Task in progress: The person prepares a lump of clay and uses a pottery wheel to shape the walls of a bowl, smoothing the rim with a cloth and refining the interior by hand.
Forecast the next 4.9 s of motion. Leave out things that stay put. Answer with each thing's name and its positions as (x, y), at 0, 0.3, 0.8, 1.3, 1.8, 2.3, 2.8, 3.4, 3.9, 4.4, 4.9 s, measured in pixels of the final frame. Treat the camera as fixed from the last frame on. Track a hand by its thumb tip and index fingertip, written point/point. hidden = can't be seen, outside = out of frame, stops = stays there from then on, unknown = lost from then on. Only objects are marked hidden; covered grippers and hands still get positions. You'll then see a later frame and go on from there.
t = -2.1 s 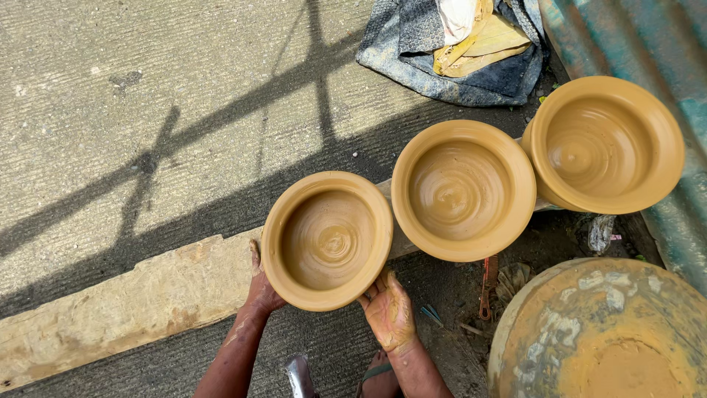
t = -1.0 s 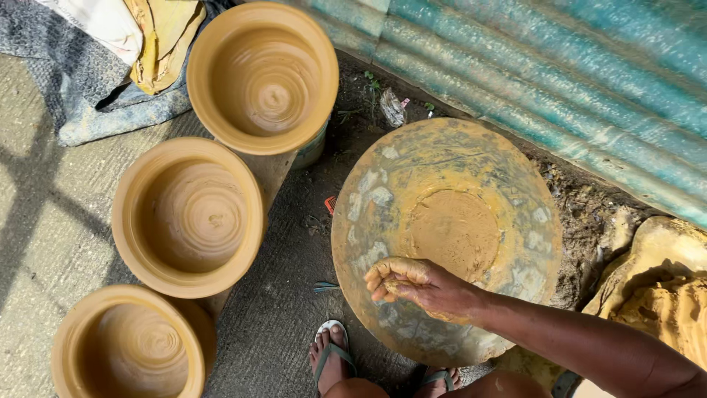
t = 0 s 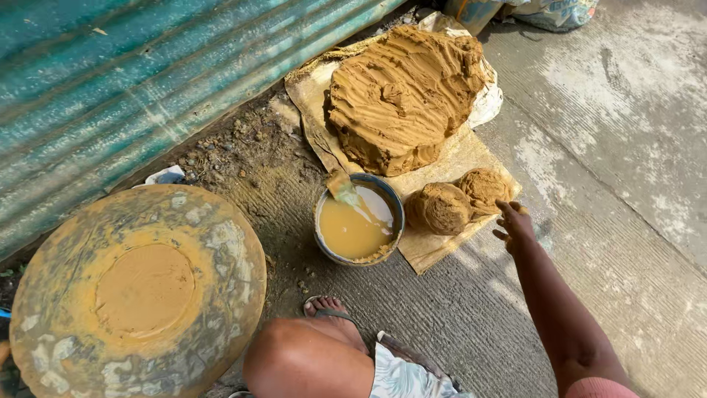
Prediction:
lump of clay: (441, 208) (439, 200) (449, 217) (441, 231) (667, 147) outside (155, 283) (130, 301) (101, 298) (125, 291) (119, 300)
round pottery wheel: (140, 293) (140, 293) (140, 293) (140, 293) (140, 293) (140, 293) (140, 293) (176, 280) (164, 277) (182, 277) (185, 282)
left hand: (29, 310)/(22, 266) (443, 171)/(420, 179) (419, 194)/(426, 215) (439, 180)/(458, 189) (515, 128)/(555, 76) outside (132, 279)/(128, 286) (73, 371)/outside outside/(160, 389) outside/(137, 389) outside
right hand: (497, 201)/(505, 203) (458, 201)/(469, 199) (423, 187)/(427, 180) (430, 228)/(439, 206) (566, 187)/outside (31, 252)/(22, 95) (149, 254)/(146, 238) (139, 303)/(101, 285) (10, 268)/outside (90, 272)/(48, 249) (102, 297)/(56, 271)

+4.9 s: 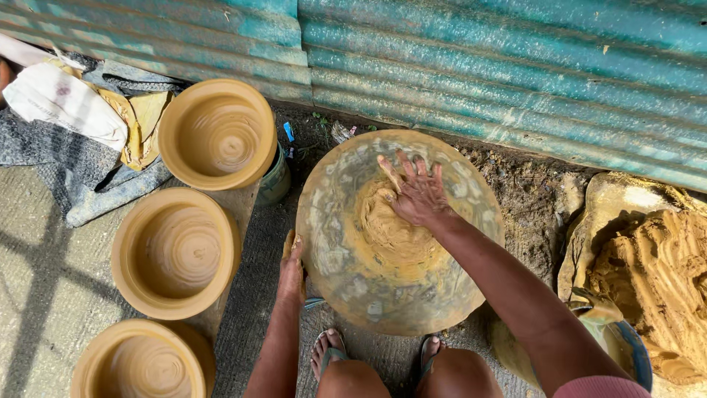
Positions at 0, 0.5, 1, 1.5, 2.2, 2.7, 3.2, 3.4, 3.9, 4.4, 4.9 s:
left hand: (301, 244)/(294, 247) (308, 254)/(302, 251) (296, 231)/(295, 233) (323, 279)/(312, 277) (308, 263)/(309, 265) (317, 278)/(322, 278) (320, 285)/(323, 284) (310, 273)/(314, 276) (320, 287)/(327, 286) (330, 292)/(325, 289) (318, 281)/(321, 278)
right hand: (379, 198)/(378, 159) (377, 204)/(374, 165) (386, 207)/(400, 178) (403, 209)/(427, 179) (404, 205)/(427, 193) (400, 209)/(425, 198) (398, 212)/(424, 192) (399, 209)/(425, 196) (396, 211)/(418, 178) (401, 214)/(421, 172) (405, 213)/(425, 189)

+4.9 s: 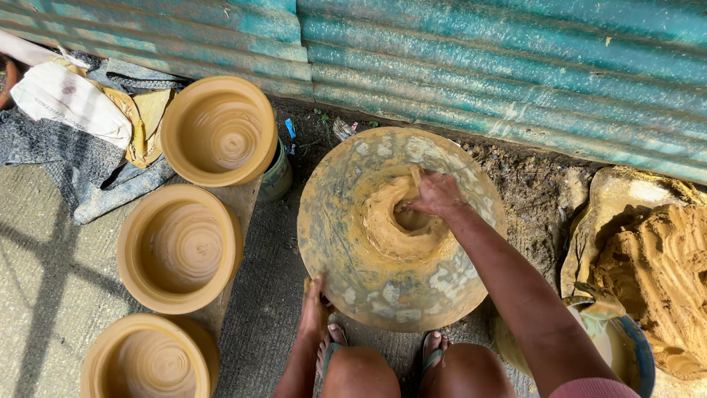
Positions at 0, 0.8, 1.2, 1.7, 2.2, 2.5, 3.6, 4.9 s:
left hand: (319, 277)/(323, 276) (334, 286)/(322, 281) (336, 286)/(325, 285) (313, 270)/(307, 273) (323, 285)/(314, 282) (318, 278)/(320, 274) (306, 206)/(295, 213) (301, 230)/(286, 234)
right hand: (406, 212)/(427, 188) (401, 204)/(417, 162) (409, 205)/(412, 165) (402, 206)/(404, 163) (397, 212)/(401, 158) (403, 208)/(413, 171) (417, 216)/(433, 169) (417, 216)/(440, 226)

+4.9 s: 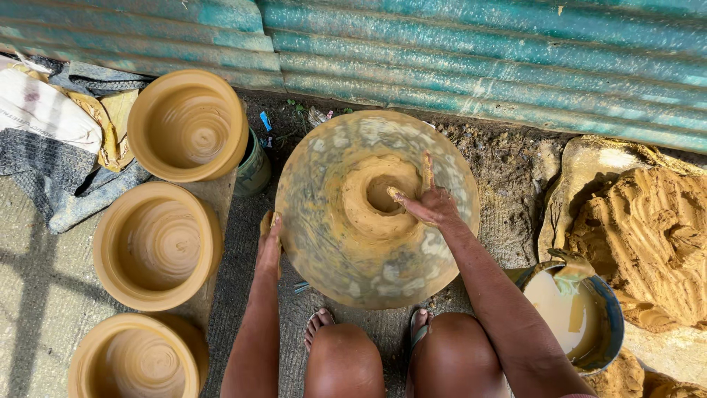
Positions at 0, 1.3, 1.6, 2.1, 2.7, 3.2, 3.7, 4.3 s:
left hand: (281, 221)/(268, 226) (290, 285)/(295, 276) (286, 283)/(290, 275) (279, 244)/(282, 242) (273, 230)/(268, 232) (269, 219)/(265, 229) (280, 227)/(270, 229) (278, 213)/(275, 218)
right hand: (395, 198)/(420, 206) outside (558, 301)/(569, 281) (528, 313)/(541, 292) (380, 230)/(363, 201) (362, 186)/(371, 150) (380, 200)/(402, 165) (379, 197)/(398, 163)

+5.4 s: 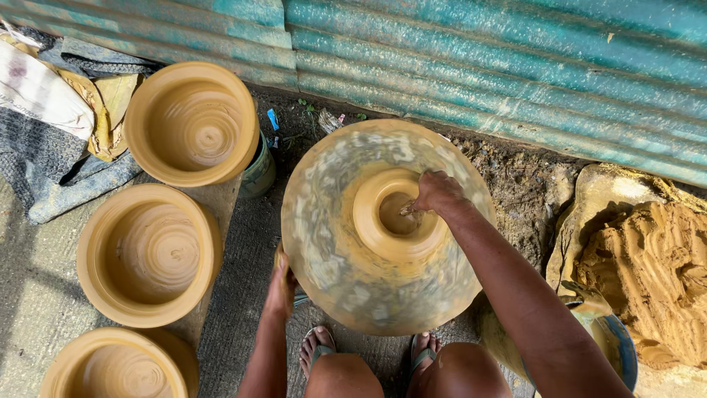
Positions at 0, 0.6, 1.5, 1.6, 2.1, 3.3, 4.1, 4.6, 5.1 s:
clay-stained green cloth strip: (591, 305) (591, 305) (591, 305) (591, 305) (591, 305) (591, 305) (584, 301) (530, 323) (536, 314)
left hand: (294, 251)/(291, 253) (293, 248)/(283, 251) (294, 247)/(288, 246) (335, 317)/(327, 309) (255, 235)/(297, 230) (323, 232)/(309, 193) (433, 244)/(434, 192) (435, 256)/(438, 199) (435, 256)/(431, 197)

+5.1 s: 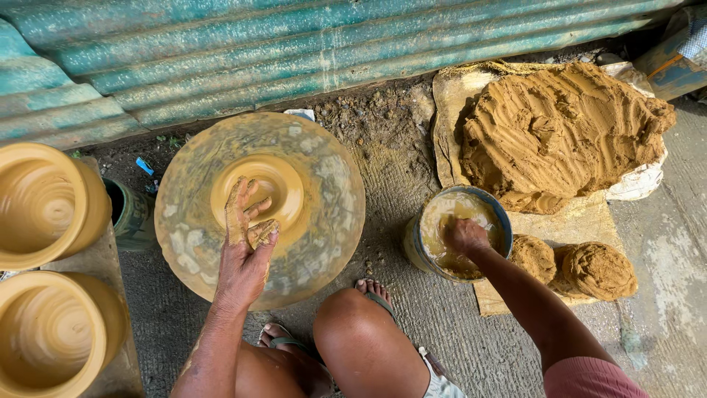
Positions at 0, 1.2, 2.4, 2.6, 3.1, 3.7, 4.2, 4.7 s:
lump of clay: (258, 198) (258, 198) (258, 198) (258, 198) (258, 198) (258, 198) (261, 207) (279, 207)
round pottery wheel: (260, 210) (260, 210) (260, 210) (260, 210) (260, 210) (285, 218) (286, 213) (293, 218)
clay-stained green cloth strip: (450, 229) (530, 230) (579, 203) (530, 204) (446, 204) (262, 161) (264, 191) (281, 189)
left hand: (274, 230)/(242, 181) (522, 222)/(510, 187) (572, 149)/(568, 127) (524, 161)/(521, 137) (460, 142)/(453, 105) (196, 268)/(177, 265) (185, 263)/(193, 265) (204, 268)/(204, 276)
right hand: (446, 233)/(458, 230) (545, 216)/(550, 207) (444, 251)/(450, 229) (457, 281)/(460, 253) (459, 173)/(442, 164) (296, 114)/(295, 104) (279, 200)/(274, 154) (293, 195)/(292, 154)

